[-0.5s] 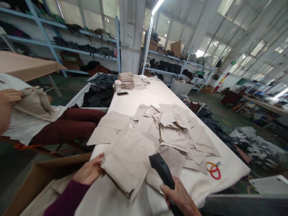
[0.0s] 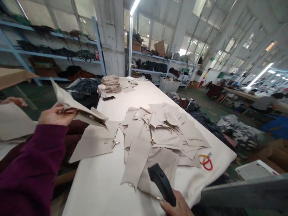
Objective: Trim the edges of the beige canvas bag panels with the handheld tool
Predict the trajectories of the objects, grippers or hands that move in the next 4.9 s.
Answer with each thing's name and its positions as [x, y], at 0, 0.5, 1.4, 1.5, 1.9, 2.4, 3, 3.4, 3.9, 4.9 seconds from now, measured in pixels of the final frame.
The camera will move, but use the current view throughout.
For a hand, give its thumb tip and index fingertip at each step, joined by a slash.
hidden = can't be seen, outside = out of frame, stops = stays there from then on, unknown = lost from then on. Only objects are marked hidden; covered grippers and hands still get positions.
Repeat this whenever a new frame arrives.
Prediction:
black handheld trimmer: [162, 183] [172, 191] [162, 193] [161, 194] [147, 192] [144, 190] [175, 195] outside outside outside
beige canvas bag panel: [80, 109] [101, 131] stops
beige canvas bag panel: [151, 161] [151, 161] [155, 167] [154, 168] [153, 175] [149, 172] [141, 185] [143, 185] [141, 186] [131, 194]
left hand: [70, 109]/[71, 108] [124, 162]/[123, 154] [135, 180]/[139, 180] [135, 178]/[138, 179] [136, 182]/[138, 182] [138, 185]/[140, 185] [124, 177]/[126, 172] [131, 189]/[134, 189] [131, 190]/[135, 189] [119, 186]/[118, 184]
right hand: [164, 202]/[166, 193] [169, 209]/[171, 212] [162, 211]/[163, 210] [162, 212]/[163, 212] [149, 210]/[147, 205] [145, 208]/[145, 205] [175, 211]/outside outside outside outside

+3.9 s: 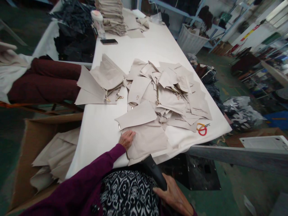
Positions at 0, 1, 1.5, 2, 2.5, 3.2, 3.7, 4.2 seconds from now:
black handheld trimmer: [155, 172] [153, 163] [155, 161] [157, 160] [152, 152] [151, 153] [145, 143] hidden
beige canvas bag panel: [144, 132] [140, 134] [141, 134] [142, 117] [139, 119] [138, 118] [137, 118] [137, 116]
left hand: [133, 135]/[135, 135] [122, 130]/[121, 129] [130, 120]/[127, 124] [133, 129]/[138, 126] [129, 134]/[136, 129] stops
right hand: [156, 188]/[156, 183] [152, 179]/[152, 170] unknown

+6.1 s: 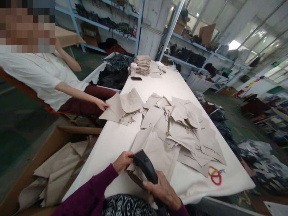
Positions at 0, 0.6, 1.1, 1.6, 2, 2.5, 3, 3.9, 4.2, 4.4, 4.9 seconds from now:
black handheld trimmer: [146, 166] [151, 160] [154, 172] [160, 174] [159, 160] [178, 154] [172, 155] [191, 178] [184, 180] [182, 177] [186, 168]
beige canvas bag panel: [155, 153] [156, 158] [151, 158] [153, 164] [154, 168] [152, 170] [152, 175] [147, 164] [145, 162] stops
left hand: [136, 160]/[134, 160] [137, 160]/[134, 160] [128, 160]/[126, 160] [146, 146]/[150, 142] [147, 152]/[152, 145] [145, 157]/[151, 149] [147, 162]/[154, 156] [153, 185]/[162, 179] [150, 183]/[161, 179] [151, 184]/[161, 180] [152, 189]/[161, 179]
right hand: [145, 181]/[146, 180] [150, 174]/[151, 176] [153, 188]/[152, 187] [159, 191]/[159, 189] [158, 176]/[160, 175] [175, 162]/[177, 173] [170, 164]/[172, 170] [187, 185]/[188, 195] [180, 185]/[181, 193] [177, 180]/[178, 187] [182, 170]/[183, 177]

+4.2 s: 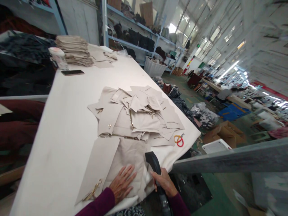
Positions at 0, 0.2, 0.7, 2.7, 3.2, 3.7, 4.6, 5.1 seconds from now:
black handheld trimmer: [154, 163] [153, 161] [155, 151] hidden hidden [127, 169] [119, 169] [144, 156]
beige canvas bag panel: [116, 168] [115, 168] [115, 169] [64, 112] stops
beige canvas bag panel: [117, 120] [117, 120] [117, 120] [117, 120] [121, 136] [119, 140] [114, 146] [114, 145]
left hand: [128, 185]/[137, 174] [129, 184]/[137, 174] [131, 188]/[137, 174] [116, 124]/[113, 122] [110, 145]/[109, 149] unknown
right hand: [151, 171]/[154, 176] [149, 167]/[152, 171] [152, 155]/[154, 159] unknown

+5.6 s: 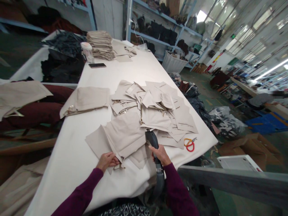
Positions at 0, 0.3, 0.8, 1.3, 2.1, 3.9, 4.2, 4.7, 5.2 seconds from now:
black handheld trimmer: [153, 141] [151, 152] [150, 148] [148, 171] [148, 182] [123, 155] [152, 165] [142, 177] [141, 176]
beige canvas bag panel: [121, 136] [121, 136] [122, 138] [125, 140] [122, 140] [109, 196] [107, 169] [105, 169] [107, 161]
left hand: [118, 154]/[115, 158] [118, 154]/[115, 158] [110, 157]/[110, 162] [96, 159]/[107, 155] [109, 154]/[113, 156] [114, 171]/[122, 155] [91, 155]/[95, 146] [121, 136]/[126, 137] [119, 125]/[113, 127]
right hand: [149, 147]/[152, 151] [148, 159]/[152, 162] [147, 155]/[151, 160] [144, 183]/[148, 187] [142, 200]/[144, 200] [119, 174]/[124, 176] [147, 177]/[151, 189] [137, 194]/[139, 195] [135, 197]/[136, 193]

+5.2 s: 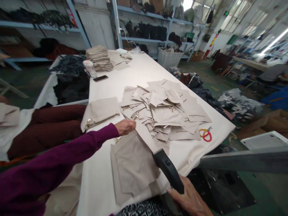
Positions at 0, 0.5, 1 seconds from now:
black handheld trimmer: [169, 170] [145, 153] [143, 155]
beige canvas bag panel: [135, 161] [134, 151] [140, 148]
left hand: [137, 127]/[132, 130] [121, 135]/[122, 139] [125, 141]/[126, 145]
right hand: [169, 189]/[168, 185] [147, 173]/[148, 170] [145, 171]/[146, 169]

